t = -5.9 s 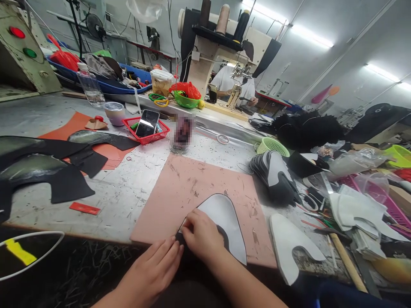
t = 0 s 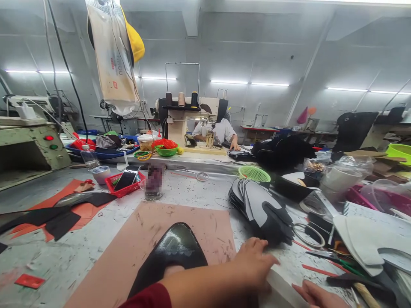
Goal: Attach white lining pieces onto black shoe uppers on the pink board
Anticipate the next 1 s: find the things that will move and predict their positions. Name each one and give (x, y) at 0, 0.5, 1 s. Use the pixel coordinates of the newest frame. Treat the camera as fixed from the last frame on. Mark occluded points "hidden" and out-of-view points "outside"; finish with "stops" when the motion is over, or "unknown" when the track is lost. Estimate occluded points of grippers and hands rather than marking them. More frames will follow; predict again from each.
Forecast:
white lining piece: (281, 291) (237, 286) (177, 279)

